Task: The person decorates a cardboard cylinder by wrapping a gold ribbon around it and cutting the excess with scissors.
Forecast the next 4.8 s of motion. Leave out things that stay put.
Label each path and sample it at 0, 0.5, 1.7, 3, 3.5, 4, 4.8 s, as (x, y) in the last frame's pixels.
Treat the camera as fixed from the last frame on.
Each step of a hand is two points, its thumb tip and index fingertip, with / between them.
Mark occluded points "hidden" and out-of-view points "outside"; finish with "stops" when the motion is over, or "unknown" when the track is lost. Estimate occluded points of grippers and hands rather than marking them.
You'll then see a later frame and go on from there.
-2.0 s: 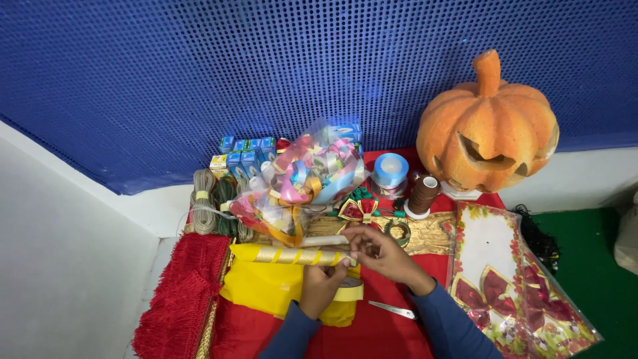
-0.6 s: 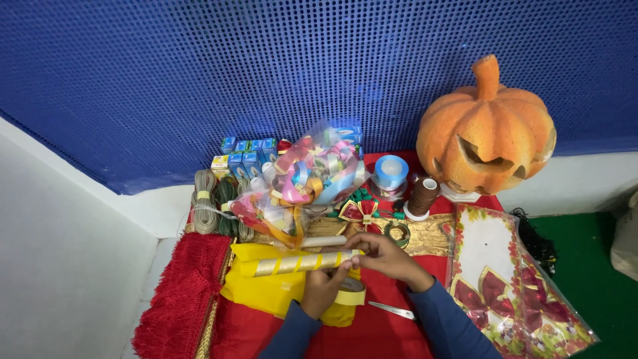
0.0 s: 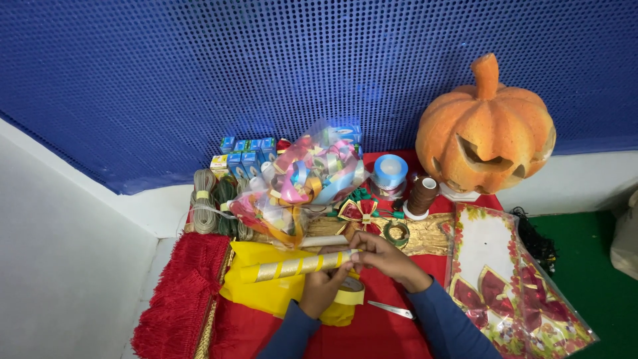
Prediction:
cardboard cylinder wrapped in yellow and gold ribbon: (300, 265) (307, 272) (308, 282) (301, 266) (302, 265) (304, 268) (306, 270)

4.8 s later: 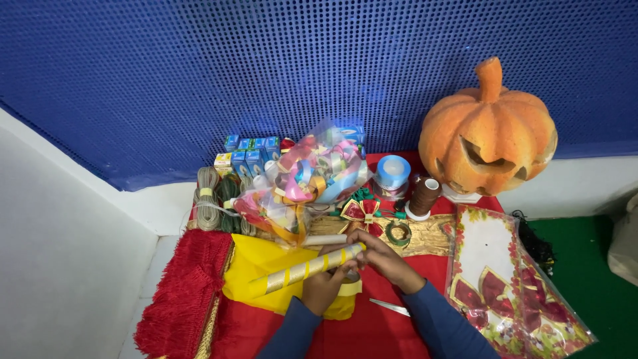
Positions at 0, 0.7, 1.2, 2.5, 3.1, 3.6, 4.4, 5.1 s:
right hand: (362, 257)/(348, 245) (362, 254)/(348, 243) (363, 254)/(350, 243) (364, 252)/(352, 243) (363, 248)/(353, 244) stops

